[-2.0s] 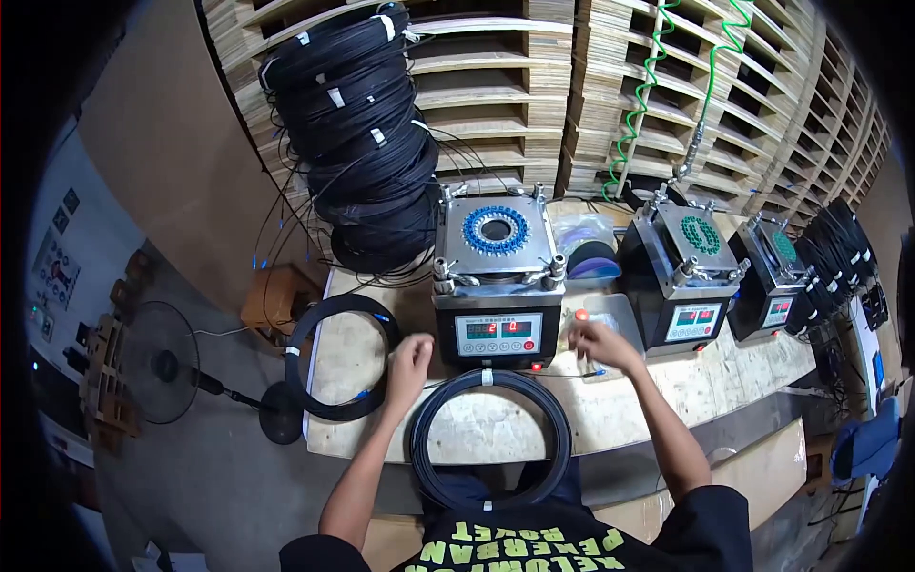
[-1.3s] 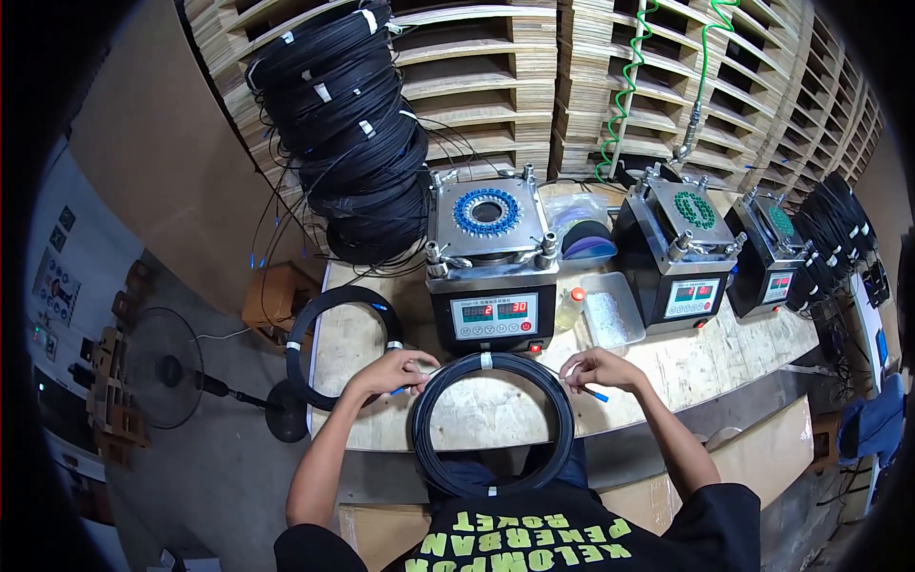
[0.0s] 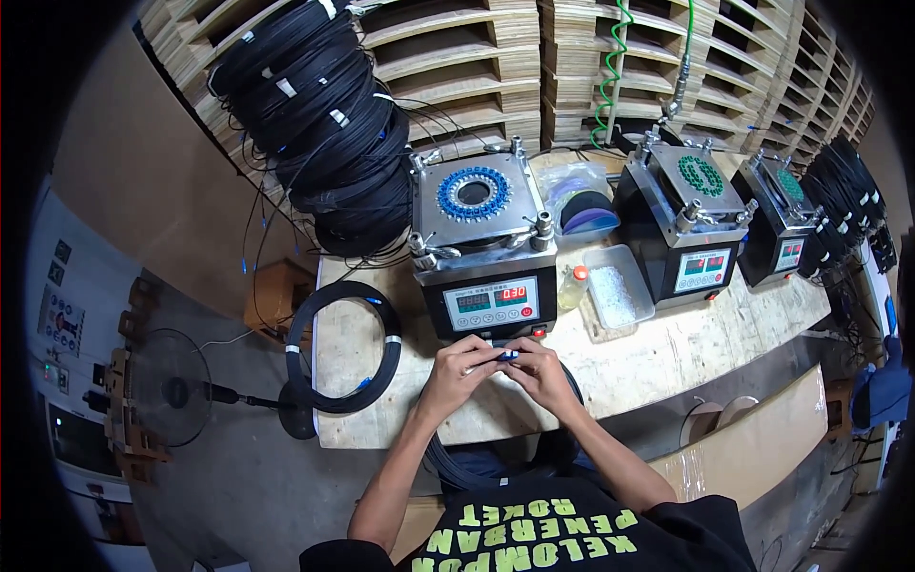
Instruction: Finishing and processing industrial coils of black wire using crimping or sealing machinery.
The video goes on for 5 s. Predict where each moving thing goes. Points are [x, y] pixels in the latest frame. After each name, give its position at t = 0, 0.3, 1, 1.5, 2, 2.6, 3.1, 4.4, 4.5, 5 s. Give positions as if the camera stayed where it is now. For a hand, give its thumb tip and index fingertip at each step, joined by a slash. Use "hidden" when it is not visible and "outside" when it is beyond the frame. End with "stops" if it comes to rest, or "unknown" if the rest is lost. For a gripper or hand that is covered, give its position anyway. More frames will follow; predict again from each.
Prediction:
left hand: [498, 366]/[503, 351] [494, 370]/[501, 354] [509, 361]/[515, 348] [514, 366]/[517, 363] [513, 369]/[517, 365] [513, 367]/[516, 357] [515, 369]/[519, 356] [515, 366]/[519, 356] [512, 371]/[516, 361] [503, 371]/[507, 366]
right hand: [504, 369]/[500, 359] [502, 373]/[498, 362] [518, 371]/[514, 360] [613, 305]/[610, 299] [613, 298]/[604, 291] [573, 324]/[569, 313] [534, 349]/[527, 332] [579, 312]/[572, 291] [603, 292]/[597, 275] [607, 307]/[606, 299]

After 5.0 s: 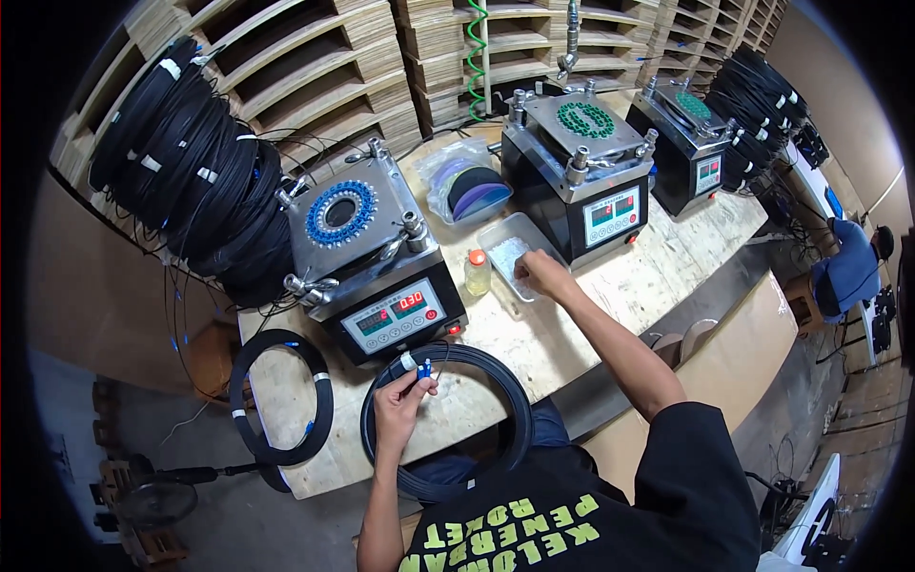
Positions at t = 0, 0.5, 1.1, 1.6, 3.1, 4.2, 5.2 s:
left hand: [426, 381]/[431, 373] [425, 379]/[431, 375] [433, 374]/[433, 360] [433, 373]/[434, 361] [415, 393]/[415, 373] [399, 398]/[377, 374] [370, 407]/[359, 393]
right hand: [521, 279]/[518, 272] [522, 273]/[519, 266] [468, 318]/[465, 311] [433, 357]/[428, 350] [459, 354]/[457, 356] [470, 368]/[475, 341] [452, 369]/[447, 344]

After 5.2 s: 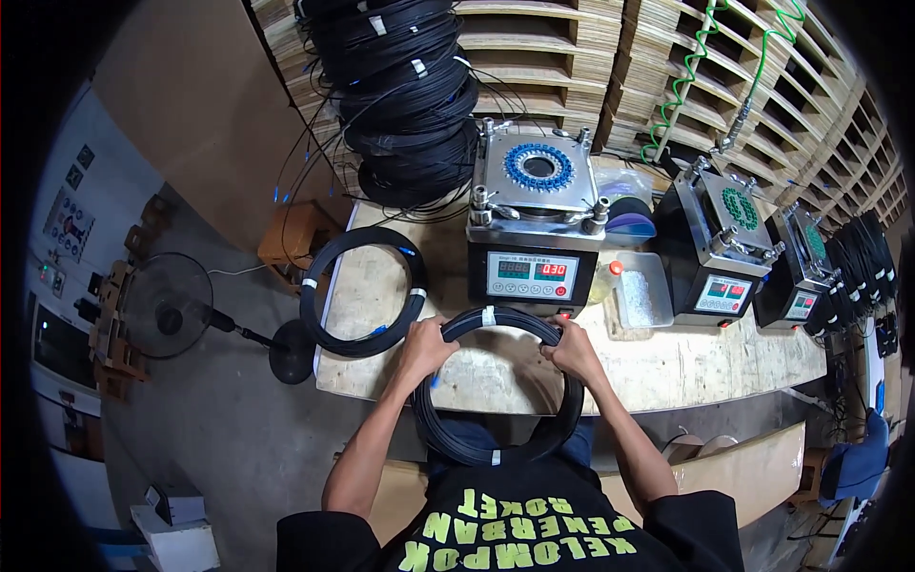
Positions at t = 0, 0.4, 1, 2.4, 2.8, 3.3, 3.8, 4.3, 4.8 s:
black cable coil with blue connectors: [497, 385] [490, 387] [484, 393] [358, 286] [368, 285] [369, 288] [374, 287] [378, 284] [370, 289]
left hand: [452, 342]/[448, 325] [442, 350]/[435, 332] [429, 366]/[417, 345] [309, 266]/[319, 229] [316, 264]/[325, 227] [328, 260]/[341, 223] [332, 261]/[342, 224] [336, 259]/[337, 243] [330, 259]/[329, 248]
right hand: [544, 349]/[550, 326] [531, 353]/[529, 328] [533, 362]/[528, 326] [397, 248]/[392, 208] [403, 245]/[399, 220] [412, 257]/[415, 227] [411, 257]/[414, 226] [410, 251]/[415, 230] [402, 254]/[414, 229]

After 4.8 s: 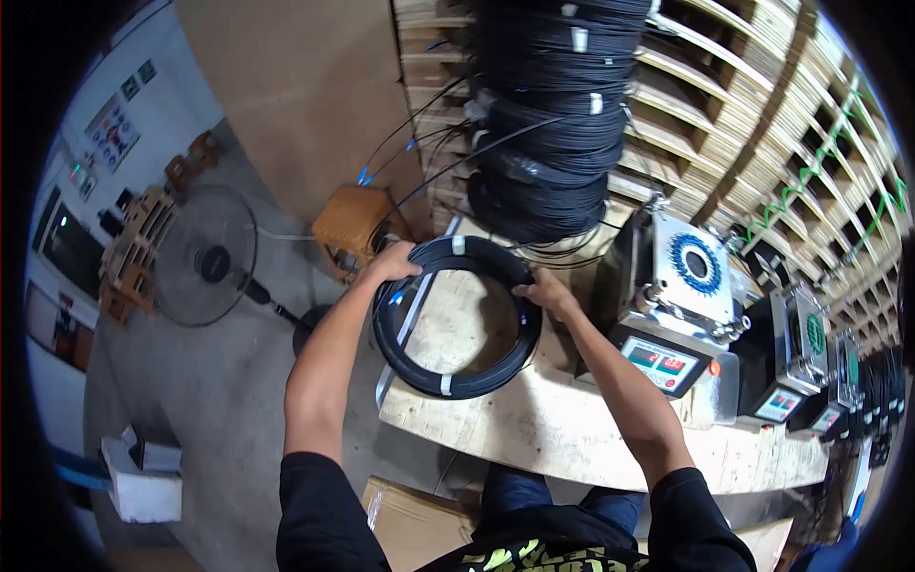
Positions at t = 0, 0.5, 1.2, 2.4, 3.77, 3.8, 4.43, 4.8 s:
black cable coil with blue connectors: [457, 316] [480, 337] stops
left hand: [419, 270]/[419, 256] [523, 337]/[535, 318] [769, 480]/[761, 478] unknown
right hand: [510, 293]/[523, 266] [567, 350]/[567, 317] [820, 478]/[822, 466] unknown

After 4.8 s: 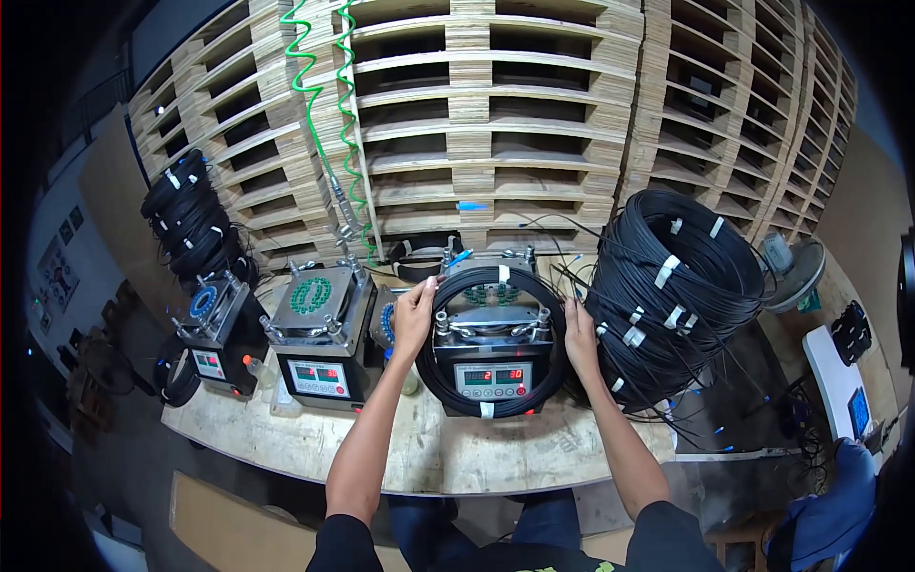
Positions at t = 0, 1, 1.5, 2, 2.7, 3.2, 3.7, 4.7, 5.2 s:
left hand: [429, 279]/[436, 279] [446, 243]/[448, 244] [451, 249]/[453, 248] [404, 311]/[405, 318] [488, 363]/[484, 361] [503, 373]/[486, 370] [486, 362]/[473, 339] [515, 351]/[508, 344] [513, 353]/[524, 331]
right hand: [569, 301]/[561, 305] [534, 241]/[527, 246] [544, 262]/[540, 269] [594, 307]/[587, 291] [493, 357]/[478, 339] [504, 366]/[482, 343] [510, 363]/[493, 358] [509, 366]/[501, 372] [516, 367]/[504, 375]

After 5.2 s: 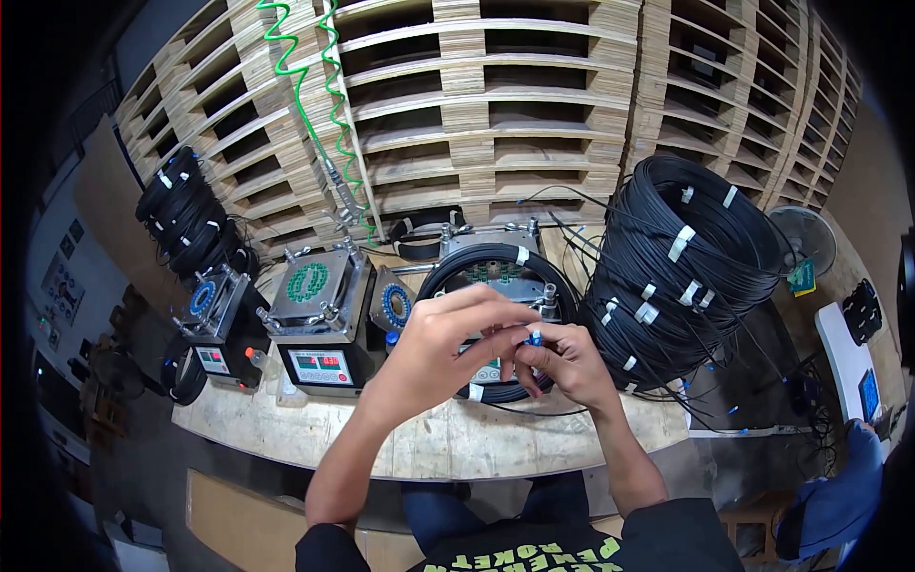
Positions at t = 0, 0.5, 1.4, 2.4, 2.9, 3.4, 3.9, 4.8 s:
black cable coil with blue connectors: [496, 322] [500, 320] [472, 336] [461, 328] [484, 325] [493, 319] [497, 320] [500, 322]
left hand: [513, 338]/[524, 314] [510, 355]/[530, 343] [376, 331]/[379, 322] [249, 365]/[248, 357] [495, 259]/[497, 235] [427, 200]/[427, 199] [449, 223]/[444, 221] [462, 228]/[457, 231]
right hand: [518, 353]/[505, 360] [515, 363]/[504, 366] [554, 319]/[542, 327] [509, 265]/[502, 272] [497, 246]/[489, 238] [492, 190]/[505, 182] [514, 226]/[510, 214] [515, 241]/[511, 238]

